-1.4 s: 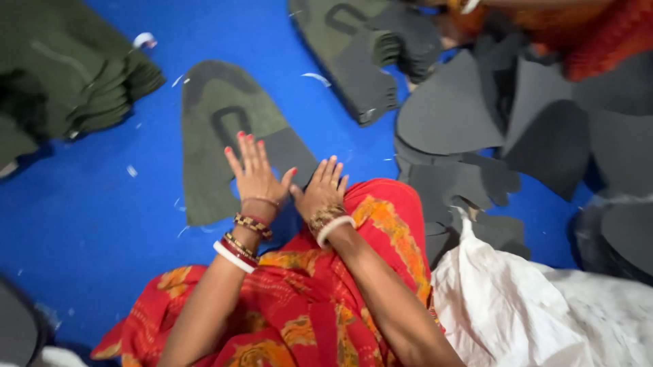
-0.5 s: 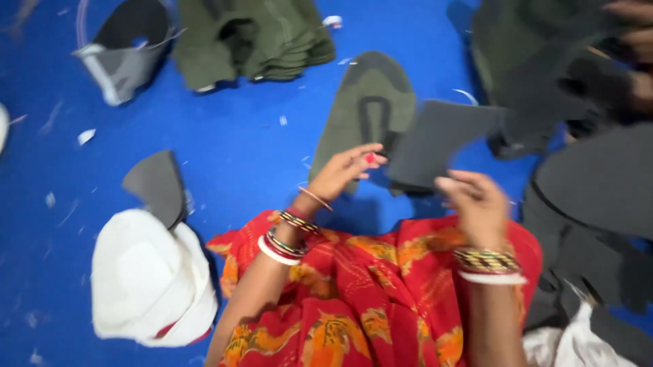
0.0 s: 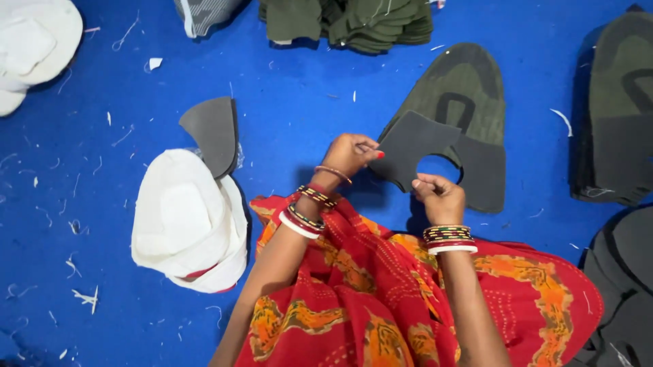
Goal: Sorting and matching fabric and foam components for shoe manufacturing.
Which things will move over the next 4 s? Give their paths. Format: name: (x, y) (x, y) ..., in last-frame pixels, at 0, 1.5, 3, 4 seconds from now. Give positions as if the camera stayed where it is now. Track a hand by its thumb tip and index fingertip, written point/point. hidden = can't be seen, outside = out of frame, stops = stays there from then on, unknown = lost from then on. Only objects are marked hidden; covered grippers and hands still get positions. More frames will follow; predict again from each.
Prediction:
dark grey notched foam piece: (414, 146) (396, 168) stops
olive green fabric shoe upper: hidden outside outside (397, 44)
left hand: (381, 154)/(377, 148) (427, 174)/(439, 138) (416, 186)/(427, 145) (320, 87)/(290, 45)
right hand: (416, 182)/(418, 177) (427, 162)/(446, 135) outside (422, 146)/(478, 36)

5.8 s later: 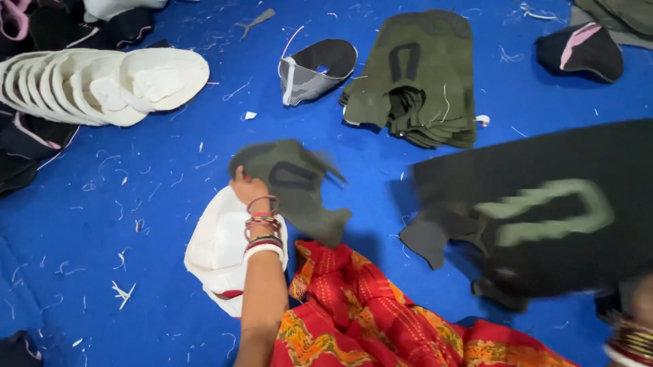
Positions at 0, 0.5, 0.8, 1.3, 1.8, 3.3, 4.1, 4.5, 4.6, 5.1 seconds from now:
olive green fabric shoe upper: (592, 215) outside outside (497, 256) (510, 213) (497, 208) stops
dark grey notched foam piece: hidden hidden hidden hidden hidden (577, 281) (517, 266) (512, 264) (511, 264) (512, 255)
left hand: (250, 178)/(243, 165) (300, 155)/(279, 135) (523, 290)/(559, 247) (470, 229)/(479, 202) (464, 217)/(472, 183) (480, 296)/(489, 268) (480, 291)/(484, 277) (477, 290)/(479, 279) (476, 290)/(478, 278) (479, 297)/(484, 281)

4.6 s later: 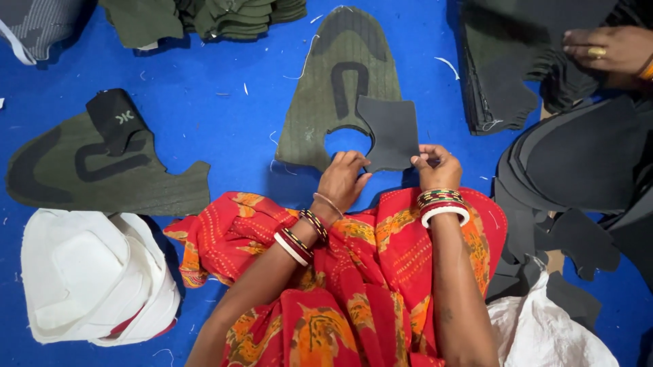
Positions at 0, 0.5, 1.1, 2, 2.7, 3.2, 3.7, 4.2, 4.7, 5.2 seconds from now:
dark grey notched foam piece: hidden hidden (525, 221) (525, 219) (482, 183) stops
dark grey notched foam piece: (582, 241) (582, 241) (582, 241) (582, 241) (597, 236) (632, 225) (327, 121) (318, 132) (306, 136) (306, 134)
left hand: (370, 176)/(368, 164) (374, 181)/(373, 164) (388, 145)/(369, 104) (421, 170)/(433, 153) (382, 165)/(394, 152) (347, 146)/(357, 130) (298, 136)/(297, 128) (293, 141)/(288, 135) stops
right hand: (415, 157)/(421, 148) (393, 140)/(405, 115) (381, 147)/(406, 118) (584, 225)/(579, 206) (560, 228)/(574, 238) (598, 229)/(615, 233) (342, 153)/(343, 145) (338, 157)/(337, 151) stops

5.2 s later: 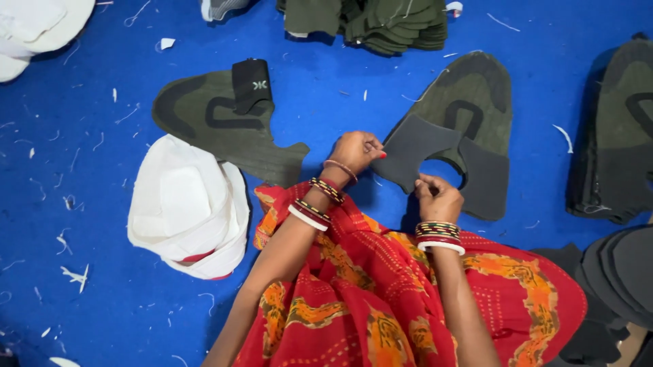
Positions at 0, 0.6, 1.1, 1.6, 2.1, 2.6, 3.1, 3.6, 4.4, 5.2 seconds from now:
olive green fabric shoe upper with logo: (230, 117) (230, 117) (230, 117) (230, 123) (316, 61) (317, 76) (431, 43) (492, 153) (466, 143) (464, 132)
dark grey notched foam piece: (415, 149) (427, 149) (393, 160) (393, 160) (393, 160) (393, 160) (393, 160) hidden hidden hidden
left hand: (383, 154)/(379, 149) (401, 151)/(404, 132) (434, 178)/(444, 139) (176, 109)/(147, 121) (256, 46)/outside outside (427, 20)/outside (431, 88)/(459, 97) (429, 149)/(442, 101) (375, 123)/(383, 112)
right hand: (421, 181)/(424, 176) (424, 179)/(432, 184) (436, 169)/(451, 142) (433, 157)/(448, 133) (380, 97)/(407, 40) (432, 153)/(437, 149) (534, 152)/(633, 66) (594, 137)/(579, 119) (492, 166)/(518, 134) (585, 247)/(587, 244)

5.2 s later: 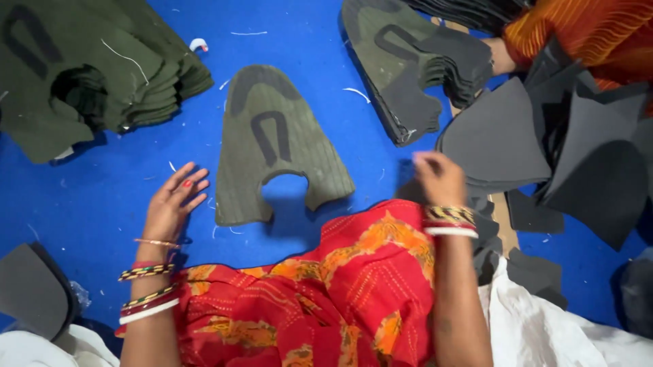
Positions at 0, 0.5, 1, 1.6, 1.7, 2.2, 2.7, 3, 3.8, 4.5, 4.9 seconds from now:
dark grey notched foam piece: (412, 191) (410, 191) (368, 152) (330, 150) (335, 164) (318, 173) (318, 172) (318, 171) (331, 184) stops
dark grey notched foam piece: hidden hidden hidden hidden hidden (469, 230) (469, 230) (469, 230) (469, 230) (469, 230) (482, 222)
left hand: (191, 184)/(195, 166) (223, 192)/(229, 177) (316, 220)/(315, 199) (319, 201)/(307, 178) (321, 213)/(306, 185) (315, 214)/(298, 184) (316, 213)/(312, 202) (320, 215)/(312, 202) (306, 199)/(300, 183) (291, 181)/(280, 147) (266, 192)/(267, 172)
right hand: (414, 163)/(415, 159) (416, 194)/(420, 168) (386, 165)/(396, 142) (363, 166)/(360, 159) (363, 169)/(362, 164) (350, 176)/(349, 170) (349, 176)/(351, 166) (351, 177)/(355, 166) (305, 181)/(303, 142) (457, 207)/(469, 226) (469, 229)/(488, 251)

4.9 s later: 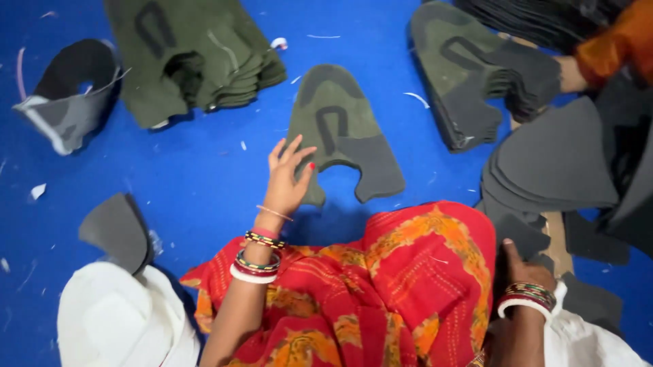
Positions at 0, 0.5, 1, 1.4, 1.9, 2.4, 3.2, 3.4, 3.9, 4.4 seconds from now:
dark grey notched foam piece: (520, 236) (550, 223) (299, 159) (301, 167) (302, 169) (306, 165) (278, 189) stops
left hand: (310, 169)/(314, 150) (304, 172)/(309, 156) (281, 171)/(280, 164) (283, 171)/(281, 164) (284, 173)/(283, 166) (287, 173)/(285, 167) (331, 187)/(324, 147) (330, 190)/(325, 148) (330, 189)/(323, 155) (330, 200)/(322, 159)
right hand: (505, 244)/(523, 272) (560, 247)/(565, 251) (330, 181)/(328, 171) (333, 190)/(331, 189) (332, 192)/(333, 190) (308, 221)/(293, 187) (324, 171)/(329, 139) (322, 177)/(328, 143) (326, 183)/(335, 151) (324, 184)/(333, 153)

